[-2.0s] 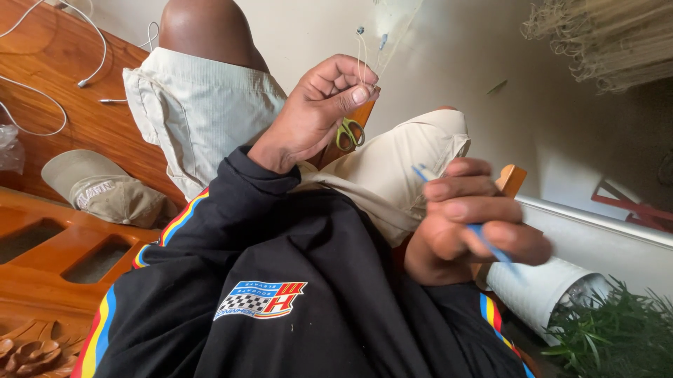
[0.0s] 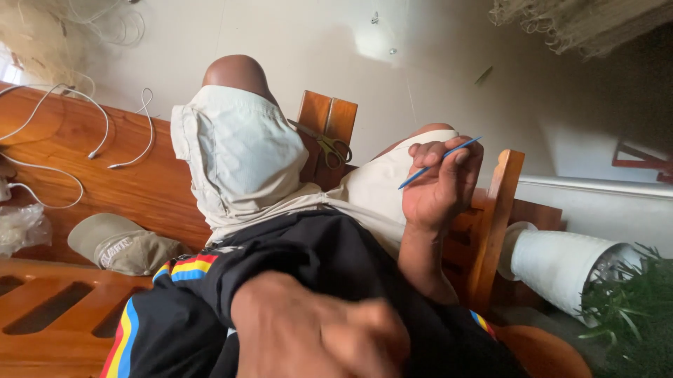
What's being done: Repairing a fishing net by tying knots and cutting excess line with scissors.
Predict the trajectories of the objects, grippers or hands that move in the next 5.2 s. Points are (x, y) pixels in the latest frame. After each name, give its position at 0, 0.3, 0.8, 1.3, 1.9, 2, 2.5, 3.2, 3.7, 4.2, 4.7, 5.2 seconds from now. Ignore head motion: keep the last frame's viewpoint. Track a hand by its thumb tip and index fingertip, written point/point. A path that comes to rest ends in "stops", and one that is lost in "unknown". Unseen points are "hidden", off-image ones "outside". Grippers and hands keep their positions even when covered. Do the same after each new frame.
blue netting needle: (440, 162) (424, 175) (387, 170) (347, 136) (313, 100) (314, 102) (331, 83) (398, 143) (336, 169) (333, 166) (355, 156) (331, 142)
fishing net line with small sinkers: hidden (343, 72) (306, 48) (246, 84) (281, 104) (283, 105) (312, 112) (282, 108) (277, 108) (267, 106) (262, 100) (259, 107)
left hand: outside/(338, 347) (335, 64)/(344, 76) (323, 48)/(330, 40) (252, 82)/(245, 60) (267, 98)/(273, 87) (268, 99)/(275, 88) (300, 103)/(309, 97) (267, 98)/(273, 94) (302, 108)/(267, 109) (273, 99)/(259, 108) (273, 111)/(254, 98) (298, 120)/(253, 99)
right hand: (466, 153)/(455, 146) (440, 166)/(429, 163) (395, 168)/(387, 160) (352, 144)/(348, 131) (312, 98)/(307, 90) (314, 97)/(309, 88) (321, 85)/(317, 70) (404, 136)/(401, 131) (337, 176)/(327, 172) (338, 176)/(329, 165) (345, 165)/(341, 158) (340, 145)/(317, 132)

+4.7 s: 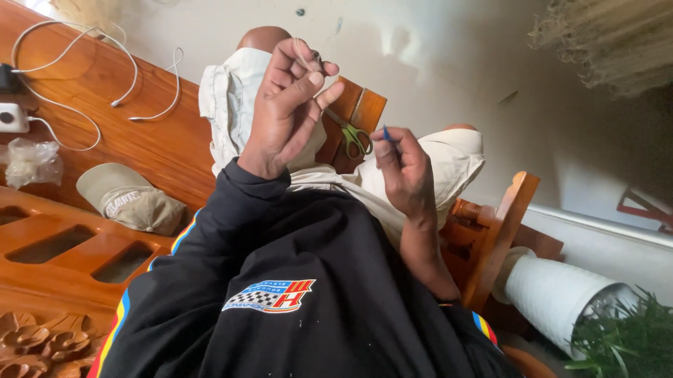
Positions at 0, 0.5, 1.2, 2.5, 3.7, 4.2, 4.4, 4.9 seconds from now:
blue netting needle: (389, 140) (371, 119) (360, 84) (490, 128) (331, 172) (373, 168) (395, 163) (450, 141)
fishing net line with small sinkers: (314, 63) (311, 69) (325, 70) (341, 70) (306, 83) (291, 75) (284, 71) (299, 67)
left hand: (323, 76)/(307, 59) (347, 88)/(306, 59) (340, 93)/(318, 73) (334, 51)/(337, 47) (299, 65)/(302, 69) (292, 76)/(285, 81) (306, 83)/(278, 85) (319, 83)/(293, 82)
right hand: (379, 145)/(374, 140) (383, 122)/(358, 108) (355, 77)/(349, 76) (472, 116)/(454, 101) (324, 167)/(311, 159) (355, 165)/(346, 160) (375, 160)/(364, 157) (433, 137)/(421, 142)

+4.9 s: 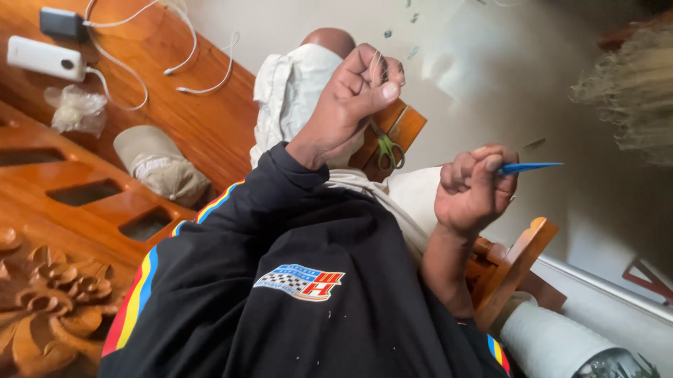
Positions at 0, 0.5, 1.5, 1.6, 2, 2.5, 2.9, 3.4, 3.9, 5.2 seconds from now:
blue netting needle: (507, 169) (467, 130) (417, 73) (429, 85) (544, 124) (497, 162) (429, 205) (488, 131) (453, 92) (464, 93)
fishing net line with small sinkers: (383, 71) (406, 63) (407, 77) (410, 65) (404, 69) (410, 70) (409, 71) (413, 75) (418, 88) (433, 92)
left hand: (398, 90)/(372, 83) (406, 63)/(393, 73) (414, 71)/(399, 81) (413, 65)/(400, 84) (398, 59)/(395, 70) (411, 65)/(397, 71) (430, 75)/(400, 83) (411, 74)/(404, 73) (414, 74)/(409, 77) (432, 77)/(431, 72)
right hand: (490, 162)/(476, 165) (466, 120)/(440, 109) (425, 80)/(424, 57) (435, 82)/(436, 68) (547, 137)/(552, 116) (475, 158)/(478, 151) (410, 191)/(403, 187) (500, 140)/(476, 106) (453, 88)/(457, 83) (453, 99)/(469, 75)

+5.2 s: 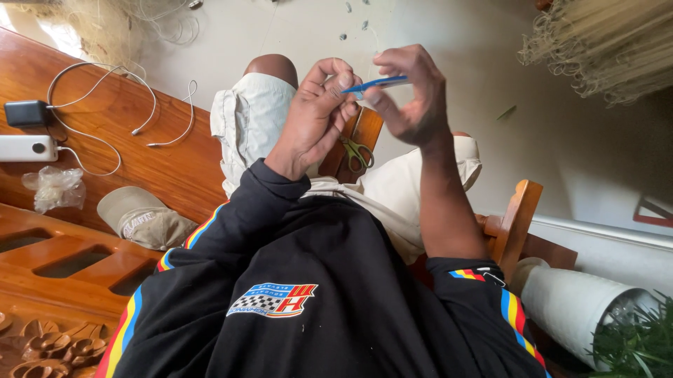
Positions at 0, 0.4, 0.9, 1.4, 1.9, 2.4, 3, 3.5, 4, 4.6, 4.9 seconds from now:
blue netting needle: (376, 84) (370, 115) (558, 192) (384, 68) (402, 27) (396, 83) (421, 1) hidden hidden hidden (436, 44)
fishing net line with small sinkers: (354, 90) (359, 84) (336, 69) (339, 77) (352, 68) (345, 70) (344, 74) (344, 74) (343, 75) (347, 77) (341, 79)
left hand: (349, 78)/(347, 73) (350, 78)/(349, 72) (345, 80)/(328, 61) (337, 50)/(326, 67) (342, 58)/(340, 61) (336, 71)/(331, 67) (334, 73)/(328, 73) (332, 72)/(329, 72) (333, 72)/(331, 71) (337, 74)/(334, 74) (332, 77)/(326, 72)
right hand: (367, 92)/(377, 68) (377, 114)/(374, 96) (569, 204)/(541, 187) (385, 71)/(377, 60) (397, 40)/(390, 27) (381, 94)/(387, 85) outside/(383, 12) outside/(407, 34) (394, 1)/(412, 24) outside/(408, 23) (410, 36)/(395, 27)

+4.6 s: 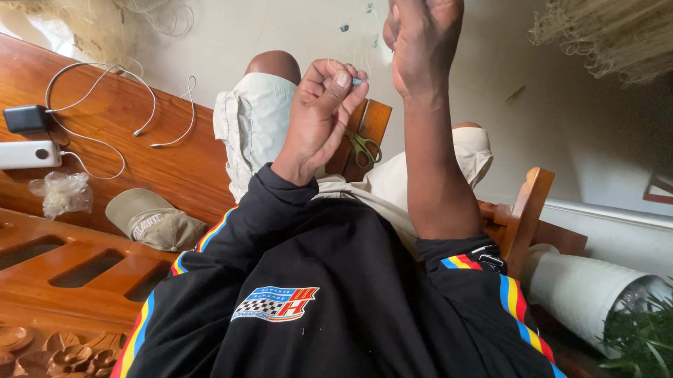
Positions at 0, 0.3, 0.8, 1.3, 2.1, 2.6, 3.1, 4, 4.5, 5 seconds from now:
blue netting needle: hidden (453, 45) (384, 88) (371, 84) (427, 139) (400, 176) (462, 145) (378, 84) (388, 63) (475, 105)
fishing net line with small sinkers: (355, 80) (349, 82) (343, 86) (345, 92) (361, 86) (362, 82) (354, 87) (346, 92) (358, 83) (326, 76)
left hand: (345, 77)/(341, 77) (340, 80)/(333, 76) (333, 76)/(330, 76) (331, 73)/(335, 84) (352, 85)/(349, 78) (356, 82)/(345, 73) (353, 81)/(339, 78) (338, 81)/(337, 74) (365, 87)/(364, 84) (320, 66)/(314, 60)
right hand: outside/(420, 21) (425, 38)/(408, 28) (388, 82)/(379, 76) (368, 78)/(366, 74) (416, 142)/(415, 130) (374, 173)/(363, 165) (440, 139)/(422, 134) (380, 78)/(376, 81) (383, 64)/(384, 42) (460, 110)/(462, 96)

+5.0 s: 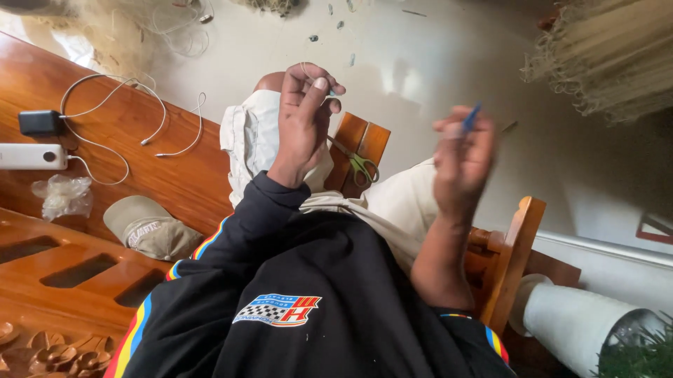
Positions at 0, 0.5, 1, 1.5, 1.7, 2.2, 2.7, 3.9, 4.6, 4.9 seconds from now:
blue netting needle: (466, 124) (368, 158) (365, 106) (401, 124) (460, 153) (371, 162) (352, 183) (410, 179) (374, 126) (369, 98)
fishing net line with small sinkers: (330, 92) (328, 94) (330, 106) (354, 116) (333, 105) (322, 108) (320, 118) (309, 106) (326, 98) (325, 97)
left hand: (325, 83)/(320, 78) (356, 105)/(325, 87) (355, 116)/(326, 98) (348, 101)/(343, 104) (329, 91)/(320, 93) (323, 94)/(311, 97) (318, 104)/(308, 107) (320, 116)/(305, 113) (329, 92)/(318, 101) (328, 87)/(319, 97)
right hand: (452, 128)/(454, 116) (380, 156)/(355, 145) (366, 105)/(362, 102) (391, 116)/(374, 90) (448, 141)/(422, 131) (353, 152)/(343, 142) (332, 173)/(324, 163) (387, 167)/(373, 165) (384, 121)/(367, 111) (374, 91)/(370, 90)

